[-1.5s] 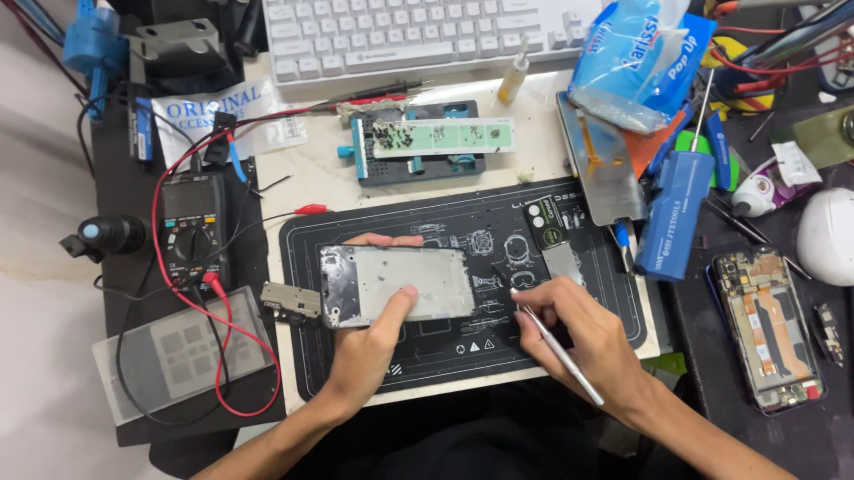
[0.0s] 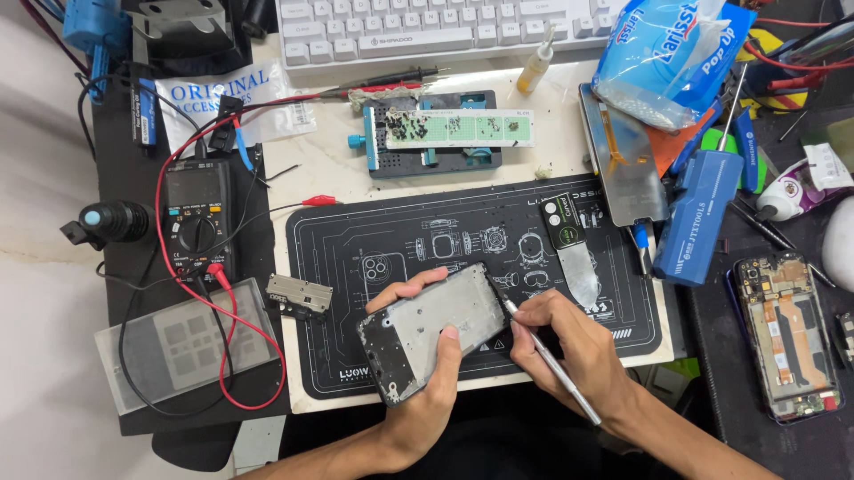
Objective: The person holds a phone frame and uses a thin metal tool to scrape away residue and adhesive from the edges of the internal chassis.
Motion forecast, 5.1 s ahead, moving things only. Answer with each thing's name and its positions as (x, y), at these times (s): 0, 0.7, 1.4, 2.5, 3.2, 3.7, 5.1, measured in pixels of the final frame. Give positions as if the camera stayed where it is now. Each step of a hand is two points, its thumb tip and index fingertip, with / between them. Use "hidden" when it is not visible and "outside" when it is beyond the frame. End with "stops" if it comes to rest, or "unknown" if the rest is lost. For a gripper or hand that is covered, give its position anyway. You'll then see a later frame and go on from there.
phone frame with gray metal plate: (432, 332) (431, 332) (428, 331) (417, 275) (426, 288) (427, 301) (425, 288)
thin silver scraping knife: (548, 359) (546, 355) (547, 355) (558, 342) (545, 349) (549, 349) (544, 354)
left hand: (450, 334)/(421, 290) (450, 335)/(421, 291) (446, 332)/(417, 288) (431, 287)/(439, 250) (440, 296)/(427, 257) (445, 303)/(427, 259) (439, 295)/(430, 256)
right hand: (514, 331)/(528, 318) (512, 329)/(523, 317) (508, 327)/(518, 311) (511, 311)/(523, 296) (504, 313)/(516, 299) (506, 311)/(522, 302) (501, 323)/(512, 303)

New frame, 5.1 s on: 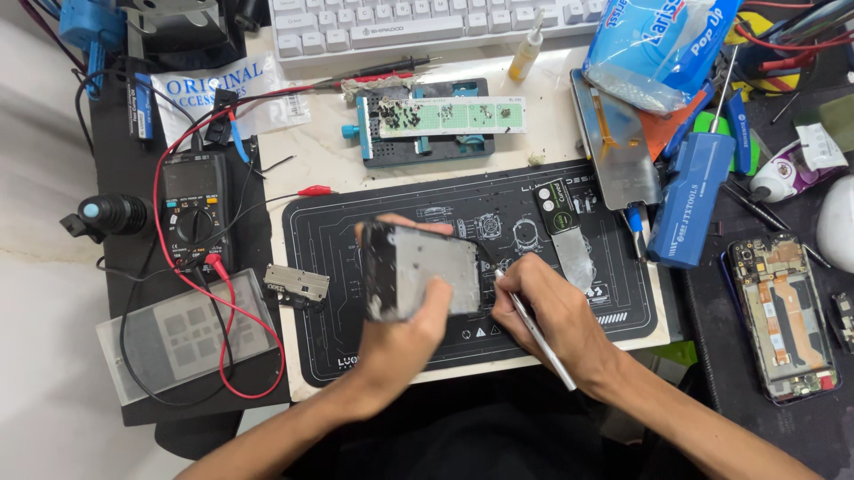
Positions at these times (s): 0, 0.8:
phone frame with gray metal plate: (420, 273) (424, 217)
thin silver scraping knife: (539, 337) (549, 251)
left hand: (434, 280)/(425, 241) (416, 220)/(413, 204)
right hand: (496, 308)/(507, 287) (570, 247)/(540, 202)

